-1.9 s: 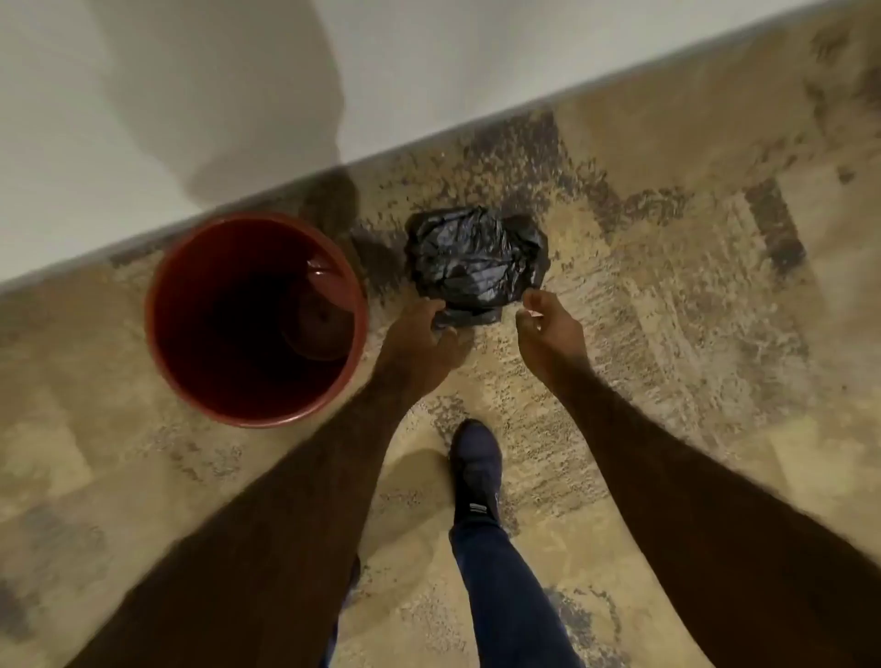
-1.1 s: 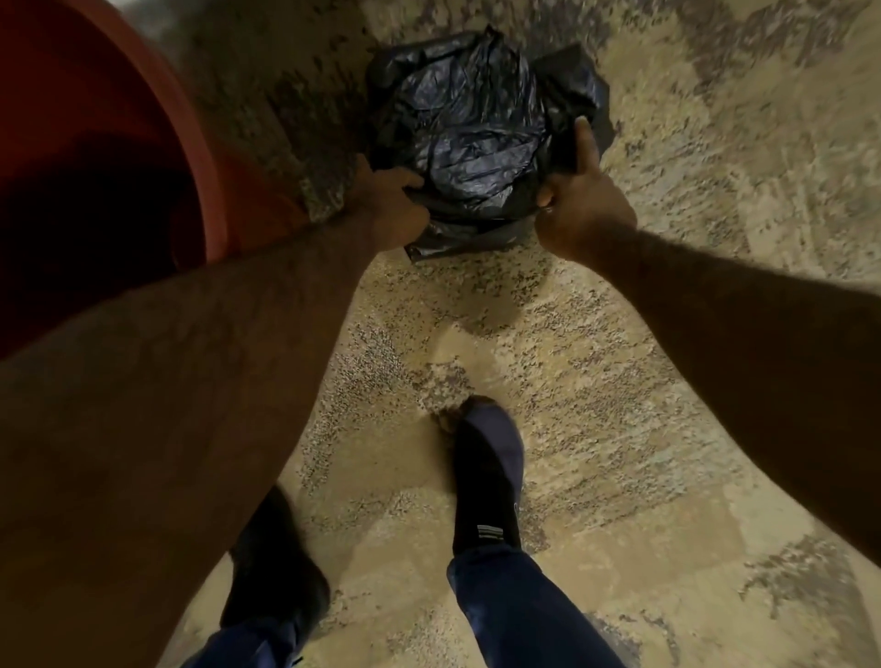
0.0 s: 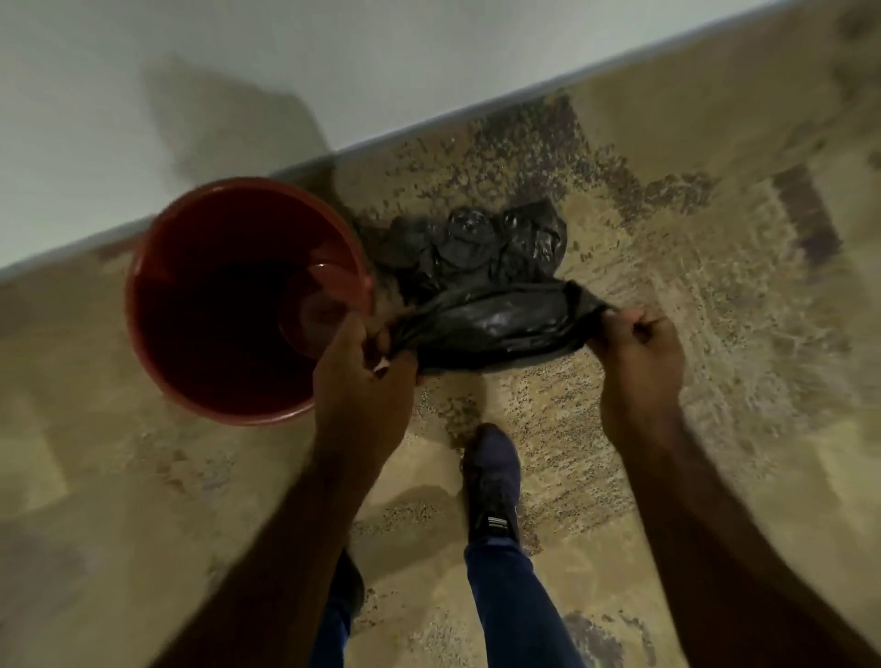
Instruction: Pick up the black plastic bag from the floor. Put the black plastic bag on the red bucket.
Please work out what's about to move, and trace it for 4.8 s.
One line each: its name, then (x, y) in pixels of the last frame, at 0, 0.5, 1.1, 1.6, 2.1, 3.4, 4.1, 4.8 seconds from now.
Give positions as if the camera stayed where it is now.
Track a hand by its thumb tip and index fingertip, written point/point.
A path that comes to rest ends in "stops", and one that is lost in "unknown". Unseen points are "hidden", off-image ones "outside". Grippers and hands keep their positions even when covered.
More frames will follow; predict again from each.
black plastic bag: (493, 325) (213, 316) (35, 329) (76, 335) (111, 310) (135, 263) (137, 225) (163, 287)
left hand: (407, 349)/(398, 347) outside outside (5, 457)/(26, 430) (109, 378)/(87, 379) outside (46, 487)/(54, 467) (232, 519)/(255, 490)
right hand: (599, 318)/(606, 317) (420, 207)/(413, 235) (167, 217)/(214, 219) (221, 233)/(223, 187) (149, 349)/(174, 365) (336, 144)/(342, 139) (394, 139)/(427, 169) (144, 276)/(242, 313)

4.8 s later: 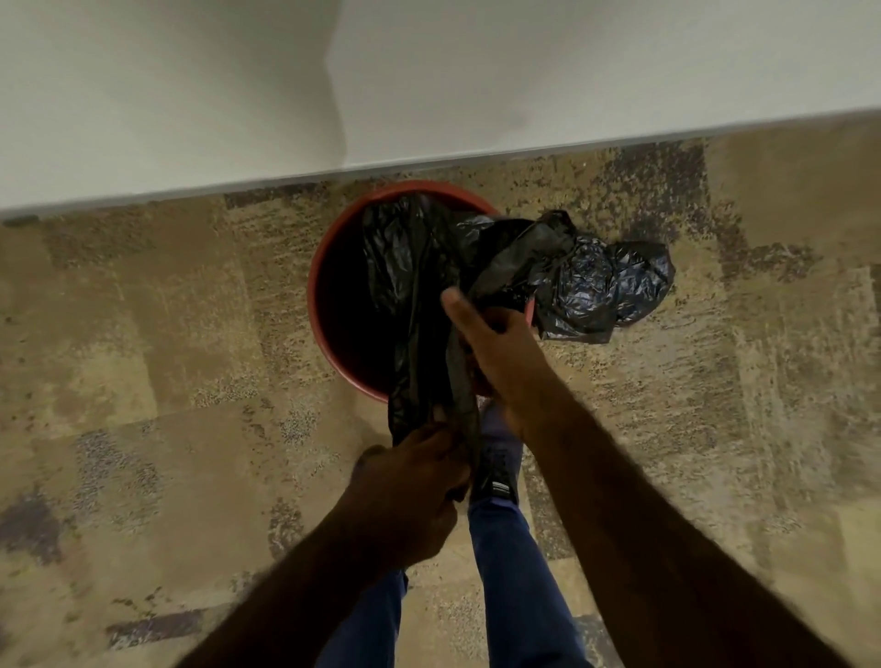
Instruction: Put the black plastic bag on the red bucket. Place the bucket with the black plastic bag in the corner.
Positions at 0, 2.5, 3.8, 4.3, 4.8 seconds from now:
black plastic bag: (434, 296) (409, 277) (420, 296) (417, 296) (459, 313)
red bucket: (406, 292) (406, 292) (406, 292) (415, 299) (450, 325)
left hand: (450, 500)/(463, 478) (301, 293)/(324, 294) (341, 345)/(353, 341) (354, 344)/(352, 349) (387, 371)/(380, 367)
right hand: (438, 289)/(453, 318) (537, 290)/(504, 308) (524, 335)/(501, 338) (506, 341)/(512, 350) (451, 301)/(468, 274)

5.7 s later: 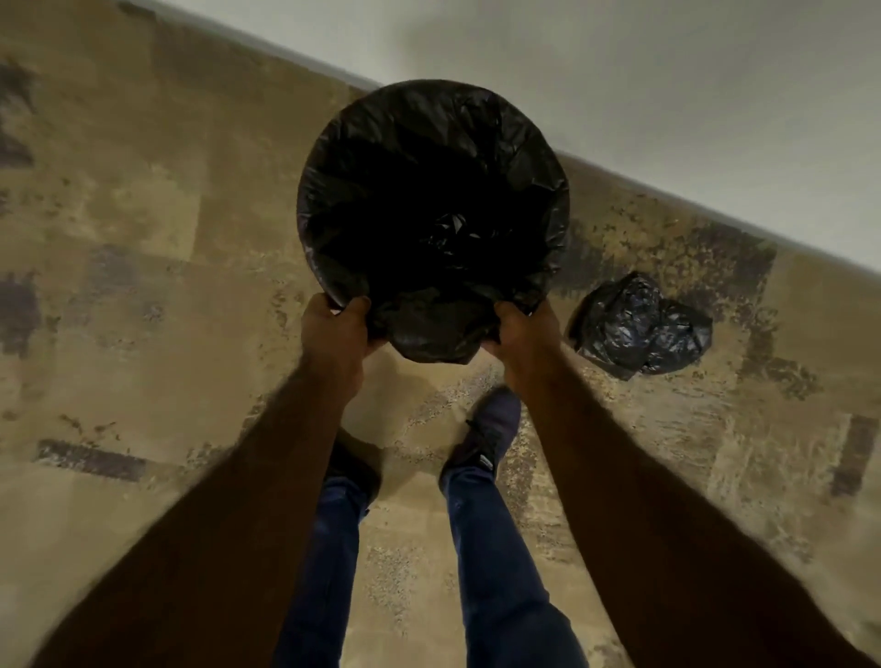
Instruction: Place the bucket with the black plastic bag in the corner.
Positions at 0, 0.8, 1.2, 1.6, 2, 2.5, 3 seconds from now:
black plastic bag: (434, 220) outside outside outside outside outside outside
red bucket: (434, 223) outside outside outside outside outside outside
left hand: (361, 300)/(359, 293) outside outside outside outside outside outside
right hand: (496, 302)/(513, 287) (13, 211)/(4, 183) outside outside outside outside outside

